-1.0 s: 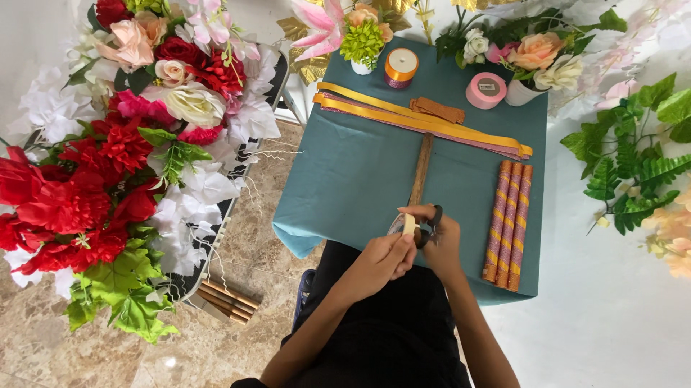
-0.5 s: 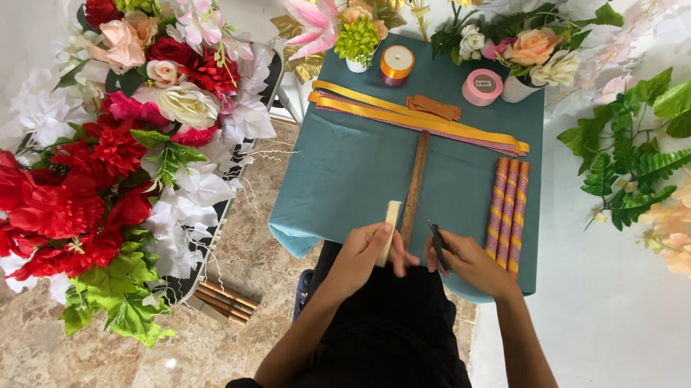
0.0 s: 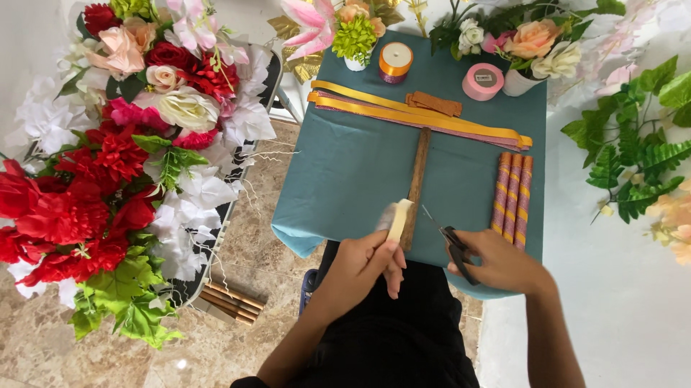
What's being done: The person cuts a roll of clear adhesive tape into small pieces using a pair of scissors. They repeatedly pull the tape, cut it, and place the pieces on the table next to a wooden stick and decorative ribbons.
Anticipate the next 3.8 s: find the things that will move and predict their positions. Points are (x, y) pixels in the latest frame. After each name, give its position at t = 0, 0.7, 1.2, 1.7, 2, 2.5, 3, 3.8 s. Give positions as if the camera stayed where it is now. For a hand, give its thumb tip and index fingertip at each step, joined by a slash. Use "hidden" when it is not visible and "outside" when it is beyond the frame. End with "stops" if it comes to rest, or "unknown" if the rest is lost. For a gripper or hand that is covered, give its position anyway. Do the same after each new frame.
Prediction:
roll of adhesive tape: (396, 223) (403, 223) (401, 228) (403, 229) (403, 229) (404, 229) (373, 218) (370, 220)
black-handled scissors: (451, 242) (454, 241) (458, 241) (457, 240) (458, 240) (457, 240) (454, 244) (434, 272)
small piece of tape: hidden hidden hidden hidden hidden hidden (420, 217) (395, 254)
left hand: (396, 241)/(406, 265) (403, 236)/(406, 265) (407, 242)/(406, 267) (409, 242)/(407, 268) (409, 241)/(407, 267) (409, 240)/(406, 268) (375, 230)/(383, 255) (393, 247)/(376, 245)
right hand: (437, 267)/(457, 267) (440, 266)/(469, 268) (445, 264)/(477, 269) (443, 261)/(475, 269) (444, 258)/(477, 268) (445, 256)/(478, 267) (455, 263)/(467, 273) (436, 294)/(458, 291)

